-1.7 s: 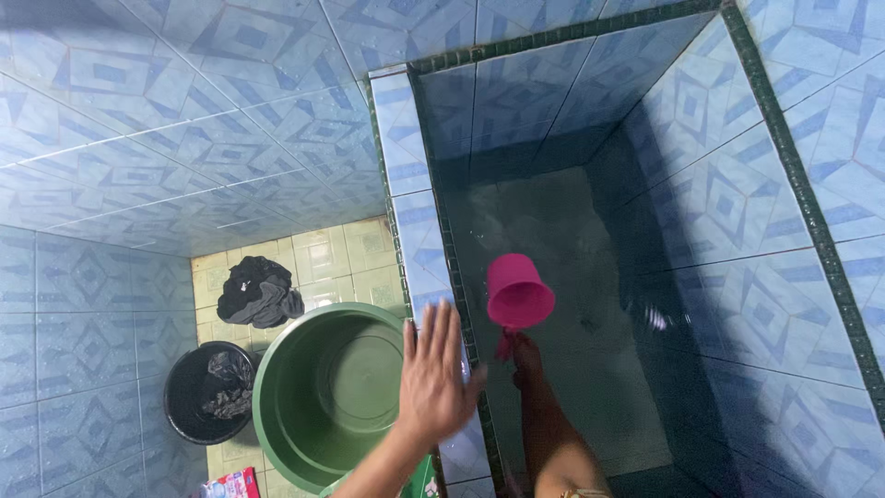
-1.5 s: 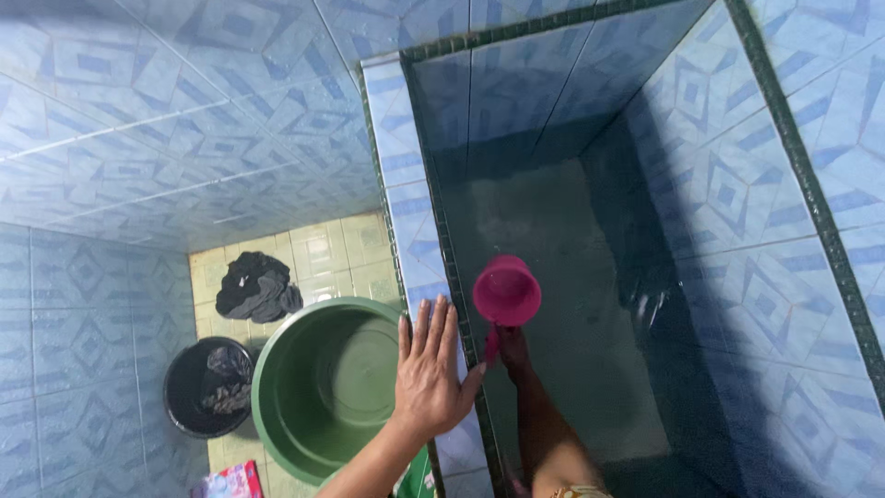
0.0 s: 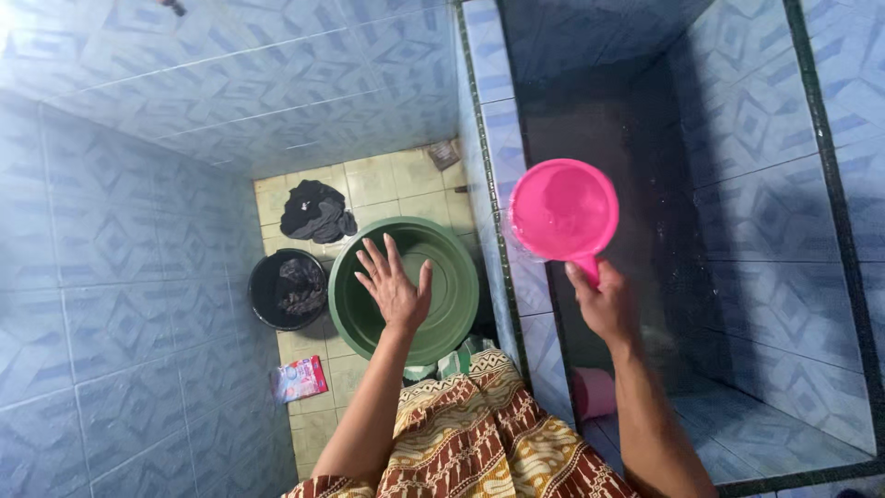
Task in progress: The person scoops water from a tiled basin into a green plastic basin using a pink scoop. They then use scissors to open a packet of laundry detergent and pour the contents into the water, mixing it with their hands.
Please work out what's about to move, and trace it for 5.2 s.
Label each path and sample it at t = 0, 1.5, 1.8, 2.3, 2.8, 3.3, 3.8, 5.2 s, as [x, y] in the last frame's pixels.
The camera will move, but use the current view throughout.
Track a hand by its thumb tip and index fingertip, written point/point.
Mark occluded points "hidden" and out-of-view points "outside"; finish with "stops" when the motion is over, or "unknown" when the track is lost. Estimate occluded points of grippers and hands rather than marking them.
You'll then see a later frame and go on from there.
bright pink plastic water scoop: [564, 214] [509, 181] [652, 217] [665, 237] [616, 217] [562, 200] [486, 200] [629, 256]
left hand: [429, 264]/[384, 236] [506, 275]/[466, 237] [581, 280]/[547, 229] [582, 273]/[550, 221] [580, 274]/[544, 226] [480, 245]/[428, 219] [423, 256]/[377, 239] [583, 253]/[546, 208]
right hand: [570, 267]/[574, 275] [521, 245]/[526, 231] [608, 267]/[641, 245] [623, 264]/[632, 264] [624, 251]/[600, 256] [574, 258]/[576, 266] [504, 262]/[515, 258] [612, 258]/[606, 273]

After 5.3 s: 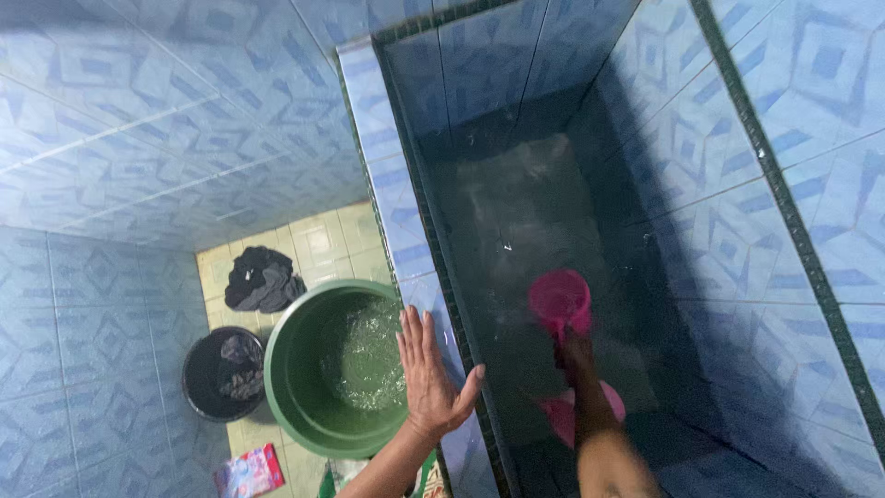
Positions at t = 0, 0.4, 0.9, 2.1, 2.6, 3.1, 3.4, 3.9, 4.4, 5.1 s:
bright pink plastic water scoop: [560, 302] [558, 282] [400, 302] [493, 238] [621, 260] [549, 265] [540, 260] [393, 327] [315, 326] [550, 246]
left hand: [480, 365]/[423, 313] [448, 371]/[398, 317] [291, 380]/[233, 347] [386, 364]/[330, 320] [475, 331]/[427, 282] [465, 333]/[419, 283] [439, 347]/[394, 298] [259, 385]/[219, 360] [241, 394]/[211, 374] [453, 363]/[415, 314]
right hand: [567, 323]/[553, 339] [564, 339]/[550, 357] [428, 389]/[451, 386] [479, 324]/[481, 323] [582, 321]/[594, 309] [557, 301]/[548, 320] [549, 325]/[541, 344] [421, 420]/[439, 416] [365, 413]/[370, 399] [525, 322]/[547, 292]

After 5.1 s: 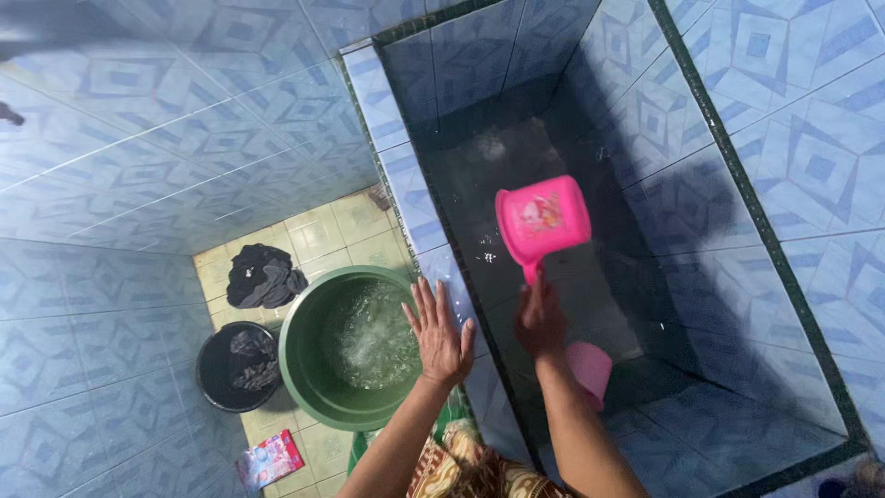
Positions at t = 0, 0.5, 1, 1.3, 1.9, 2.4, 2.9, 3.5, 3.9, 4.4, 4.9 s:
bright pink plastic water scoop: [542, 221] [546, 276] [528, 237] [483, 243] [359, 277] [484, 219] [563, 240] [531, 258] [527, 233] [429, 258] [356, 263]
left hand: [470, 318]/[436, 281] [485, 299]/[451, 263] [477, 300]/[444, 265] [406, 297]/[369, 269] [319, 336]/[283, 324] [402, 309]/[360, 282] [496, 292]/[451, 252] [499, 295]/[456, 255] [460, 292]/[419, 260] [370, 312]/[324, 294] [342, 313]/[297, 305]
right hand: [525, 287]/[542, 259] [533, 295]/[541, 298] [535, 296]/[531, 292] [499, 329]/[496, 319] [401, 358]/[395, 321] [467, 303]/[474, 287] [541, 297]/[556, 276] [546, 299]/[540, 304] [545, 312]/[543, 313] [453, 340]/[452, 312] [401, 343]/[389, 310]

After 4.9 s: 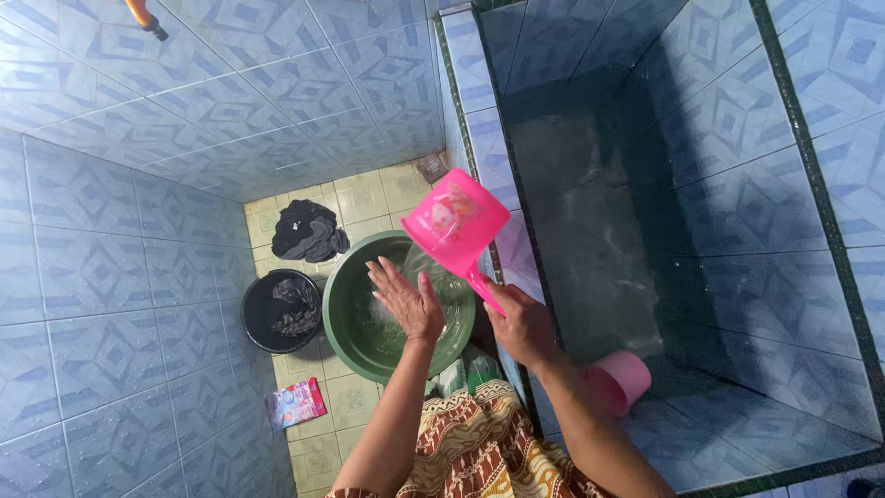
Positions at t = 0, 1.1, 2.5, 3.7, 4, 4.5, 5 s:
bright pink plastic water scoop: [455, 225] [640, 264] [489, 210] [641, 250] [582, 250] [593, 204] [510, 205]
left hand: [424, 273]/[380, 260] [560, 262]/[525, 226] [366, 272]/[335, 265] [577, 261]/[539, 218] [574, 259]/[539, 219] [543, 251]/[505, 219] [440, 261]/[398, 244]
right hand: [487, 305]/[482, 273] [606, 294]/[614, 291] [509, 295]/[507, 262] [608, 287]/[617, 283] [575, 271]/[573, 280] [598, 270]/[589, 251] [523, 282]/[524, 255]

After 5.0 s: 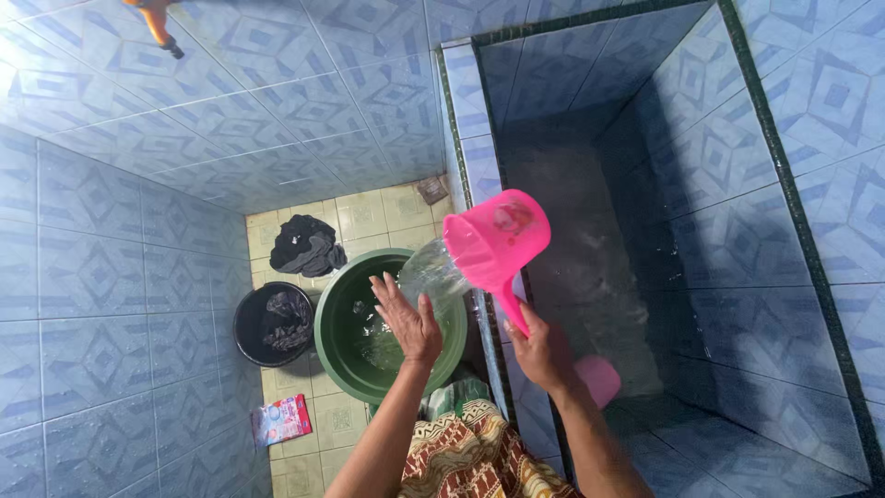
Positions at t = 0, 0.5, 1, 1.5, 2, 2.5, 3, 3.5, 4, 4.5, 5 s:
bright pink plastic water scoop: [496, 242] [434, 252] [606, 228] [607, 276] [577, 248] [535, 238] [457, 243] [578, 211] [660, 261] [582, 253] [585, 218]
left hand: [424, 294]/[384, 275] [427, 307]/[386, 284] [551, 303]/[510, 260] [557, 293]/[524, 252] [550, 296]/[512, 254] [454, 304]/[410, 274] [371, 309]/[331, 301] [526, 300]/[479, 257] [573, 291]/[538, 247] [568, 285]/[534, 245] [534, 286]/[497, 250]
right hand: [506, 320]/[509, 292] [472, 324]/[471, 290] [585, 287]/[599, 269] [588, 302]/[596, 303] [585, 302]/[576, 288] [550, 315]/[544, 304] [486, 320]/[485, 285] [560, 285]/[578, 260] [624, 300]/[637, 289] [595, 284]/[580, 286] [607, 290]/[593, 273]

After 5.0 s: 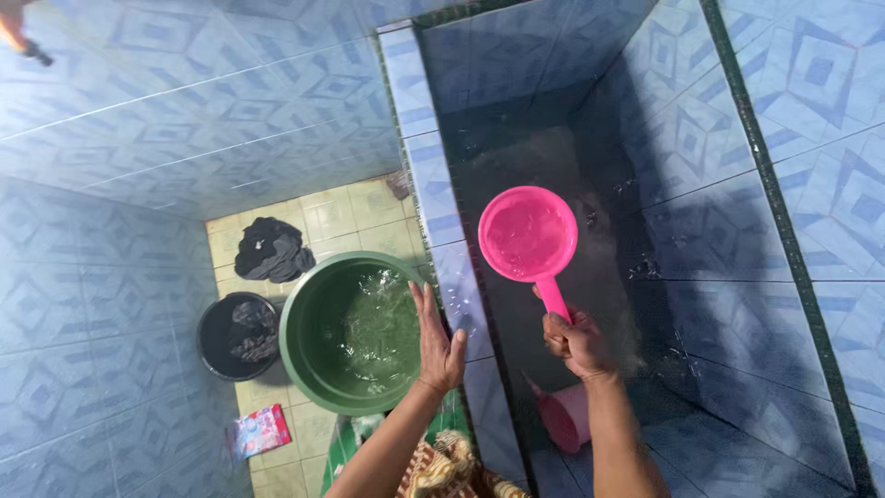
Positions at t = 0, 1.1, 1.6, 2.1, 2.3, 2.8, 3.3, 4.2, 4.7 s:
bright pink plastic water scoop: [528, 237] [377, 268] [603, 254] [554, 270] [549, 250] [499, 231] [414, 258] [601, 245] [552, 268]
left hand: [462, 329]/[423, 285] [366, 351]/[317, 317] [518, 324]/[470, 271] [519, 321]/[469, 267] [515, 321]/[463, 269] [412, 310]/[360, 280] [332, 330]/[290, 315] [518, 311]/[463, 265] [522, 306]/[473, 258]
right hand: [554, 320]/[540, 299] [427, 341]/[423, 307] [568, 304]/[575, 308] [544, 297]/[540, 300] [545, 299]/[539, 294] [520, 325]/[512, 308] [444, 348]/[443, 316] [567, 299]/[573, 296] [545, 294]/[540, 297]

